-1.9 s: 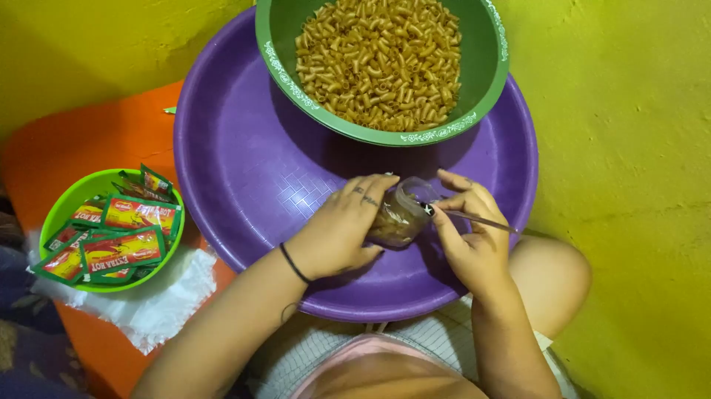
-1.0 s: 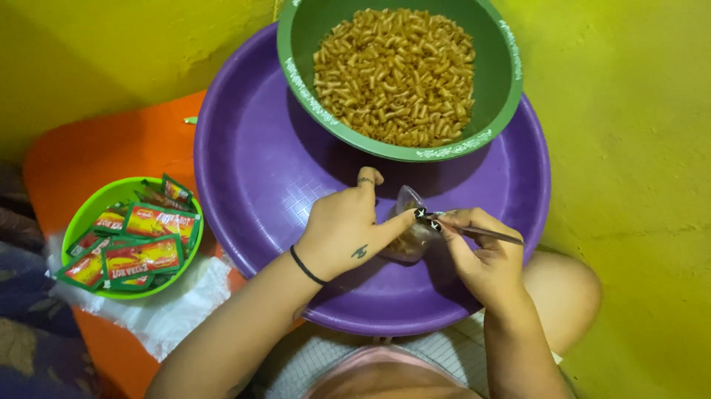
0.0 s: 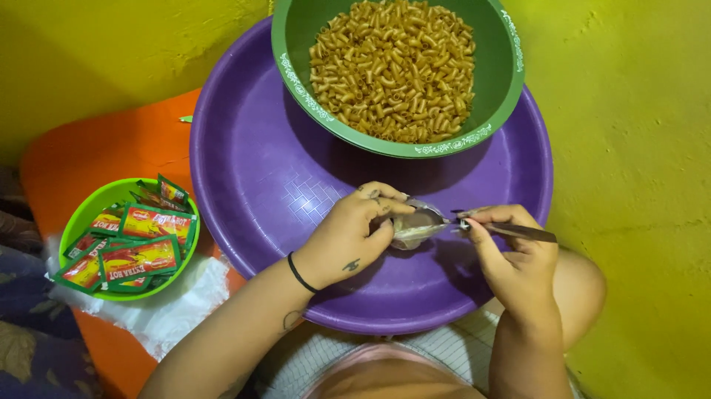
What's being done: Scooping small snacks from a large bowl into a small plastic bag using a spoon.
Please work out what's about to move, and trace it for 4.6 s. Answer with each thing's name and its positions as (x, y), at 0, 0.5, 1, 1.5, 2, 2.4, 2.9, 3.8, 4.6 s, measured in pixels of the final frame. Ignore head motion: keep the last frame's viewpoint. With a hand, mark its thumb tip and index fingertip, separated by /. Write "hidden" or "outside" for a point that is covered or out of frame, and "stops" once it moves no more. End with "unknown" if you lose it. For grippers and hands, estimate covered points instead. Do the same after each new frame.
small clear plastic bag: (414, 225) (414, 224) (413, 223) (412, 223) (409, 222) (412, 223) (411, 222) (403, 234) (414, 245)
metal spoon: (475, 226) (548, 184) (452, 115) (454, 107) (501, 166) (498, 237) (460, 238) (467, 256) (471, 266)
left hand: (386, 226)/(412, 214) (378, 221)/(407, 206) (383, 220)/(412, 203) (385, 220)/(412, 200) (382, 220)/(405, 199) (387, 219)/(409, 191) (382, 225)/(410, 198) (385, 256)/(395, 221) (376, 249)/(402, 217)
right hand: (467, 221)/(473, 221) (581, 187)/(585, 174) (469, 92)/(469, 100) (465, 100)/(465, 108) (518, 175)/(526, 168) (511, 246)/(516, 239) (464, 259)/(456, 242) (468, 270)/(469, 265) (473, 283)/(470, 274)

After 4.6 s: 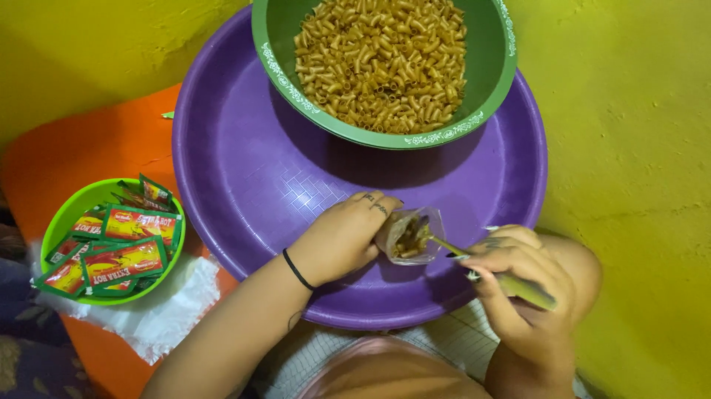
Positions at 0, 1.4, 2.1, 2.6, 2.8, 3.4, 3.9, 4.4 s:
small clear plastic bag: (409, 236) (400, 230) (398, 238) (400, 238) (401, 239) (401, 233) (394, 231) (395, 228)
metal spoon: (467, 257) (454, 252) (453, 256) (464, 253) (480, 258) (449, 250) (445, 251) (447, 257)
left hand: (370, 240)/(396, 207) (379, 244)/(395, 218) (397, 265)/(408, 217) (375, 250)/(400, 221) (379, 255)/(400, 214) (380, 246)/(397, 213) (392, 255)/(404, 201) (392, 250)/(398, 203)
right hand: (469, 275)/(466, 265) (446, 267)/(452, 258) (443, 267)/(448, 259) (460, 269)/(465, 259) (482, 271)/(487, 265) (443, 259)/(445, 255) (437, 259)/(443, 256) (438, 271)/(444, 264)

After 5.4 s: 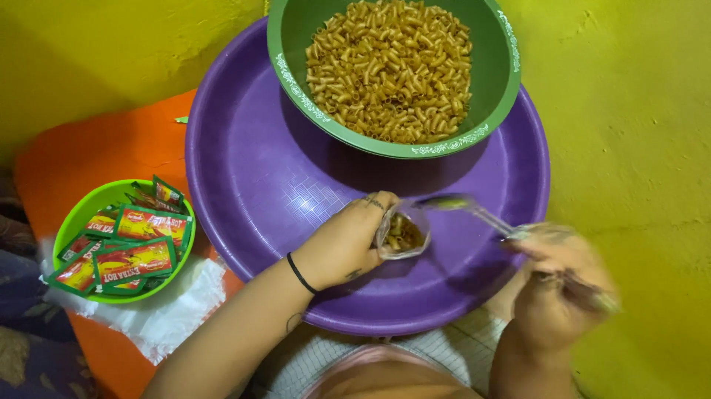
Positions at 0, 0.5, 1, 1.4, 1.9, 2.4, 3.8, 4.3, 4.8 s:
metal spoon: (511, 234) (469, 100) (434, 89) (463, 118) (496, 238) (454, 261) (452, 264) (457, 262) (456, 253)
left hand: (386, 253)/(396, 208) (390, 226)/(383, 190) (380, 222)/(387, 190) (415, 259)/(376, 188) (387, 259)/(397, 207) (381, 254)/(407, 216) (386, 259)/(405, 210) (370, 238)/(398, 206) (402, 257)/(392, 187)
right hand: (539, 264)/(527, 251) (505, 91)/(517, 79) (454, 80)/(478, 72) (501, 112)/(531, 112) (524, 253)/(552, 249) (464, 288)/(462, 269) (468, 284)/(468, 276) (470, 285)/(473, 277) (471, 273)/(473, 265)

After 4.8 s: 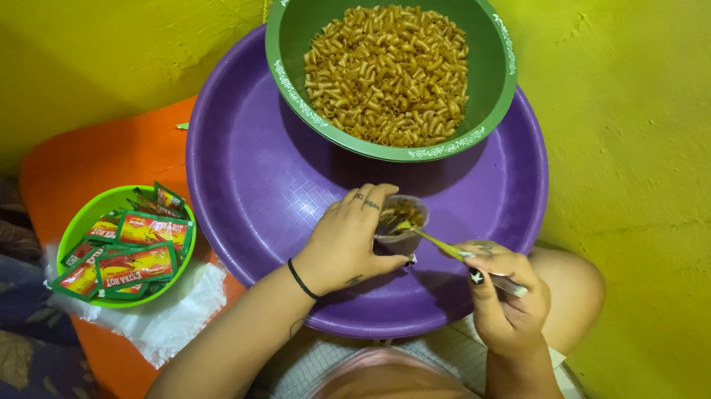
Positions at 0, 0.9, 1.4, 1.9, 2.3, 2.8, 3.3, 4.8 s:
metal spoon: (455, 254) (452, 255) (466, 248) (463, 244) (466, 246) (472, 245) (460, 250) (435, 195)
left hand: (402, 259)/(392, 189) (386, 248)/(391, 189) (378, 236)/(384, 195) (378, 250)/(383, 181) (378, 237)/(394, 194) (382, 243)/(398, 214) (390, 221)/(376, 193) (375, 218)/(381, 191)
right hand: (470, 274)/(472, 266) (468, 277)/(469, 267) (487, 269)/(495, 268) (479, 268)/(483, 259) (481, 265)/(487, 264) (488, 263)/(494, 262) (474, 267)/(482, 264) (457, 239)/(471, 245)

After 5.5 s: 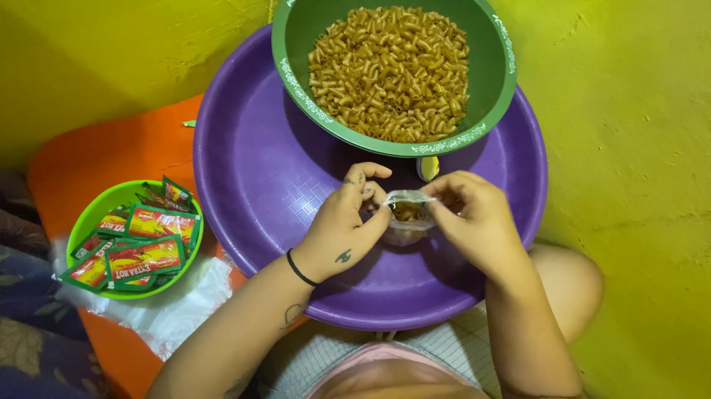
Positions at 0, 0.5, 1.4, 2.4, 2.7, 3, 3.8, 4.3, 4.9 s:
hot sauce sachet: (144, 259) (144, 259) (144, 259) (144, 259) (144, 259) (113, 263) (132, 271) (126, 260) (136, 262)
left hand: (382, 212)/(387, 179) (383, 225)/(395, 192) (383, 217)/(392, 189) (146, 233)/(123, 217) (70, 271)/(6, 276) (119, 265)/(51, 285) (66, 281)/(42, 276) (45, 272)/(25, 264) (129, 277)/(90, 292)
right hand: (432, 208)/(428, 198) (434, 211)/(436, 195) (438, 211)/(446, 189) (374, 288)/(373, 275) (325, 321)/(318, 310) (317, 327)/(309, 314) (328, 310)/(321, 296) stops

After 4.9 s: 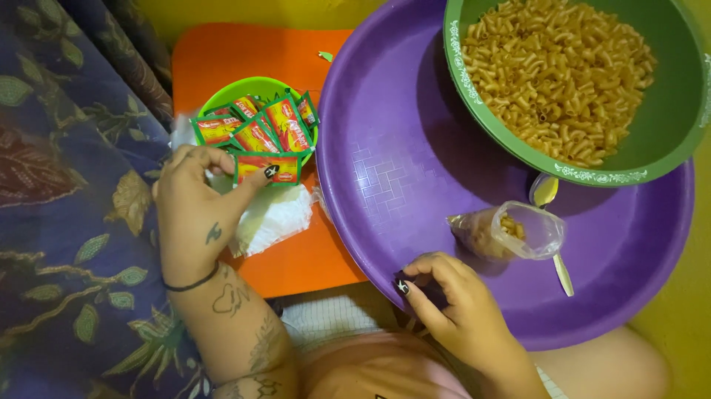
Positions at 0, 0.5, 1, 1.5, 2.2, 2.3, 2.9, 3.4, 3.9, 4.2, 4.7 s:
small clear plastic bag: (504, 233) (504, 233) (504, 233) (504, 233) (504, 233) (504, 233) (504, 233) (506, 236) (509, 240) (505, 242) (499, 246)
hot sauce sachet: (267, 168) (462, 267) (509, 272) (508, 277) (517, 273) (522, 276) (560, 275) (593, 244) (564, 227) (543, 230) (524, 237)
left hand: (260, 178)/(230, 177) (433, 261)/(425, 249) (497, 278)/(502, 258) (497, 284)/(500, 269) (504, 272)/(501, 267) (507, 284)/(510, 266) (542, 284)/(547, 264) (528, 243)/(541, 219) (512, 241)/(525, 229) (513, 243)/(525, 233) (511, 250)/(519, 243)
right hand: (411, 292)/(408, 277) (473, 293)/(473, 275) (520, 290)/(524, 285) (517, 298)/(528, 285) (528, 290)/(536, 276) (537, 289)/(544, 284) (580, 291)/(590, 288) (633, 264)/(646, 254) (614, 235)/(615, 221) (576, 239)/(567, 221) (542, 255)/(533, 241)

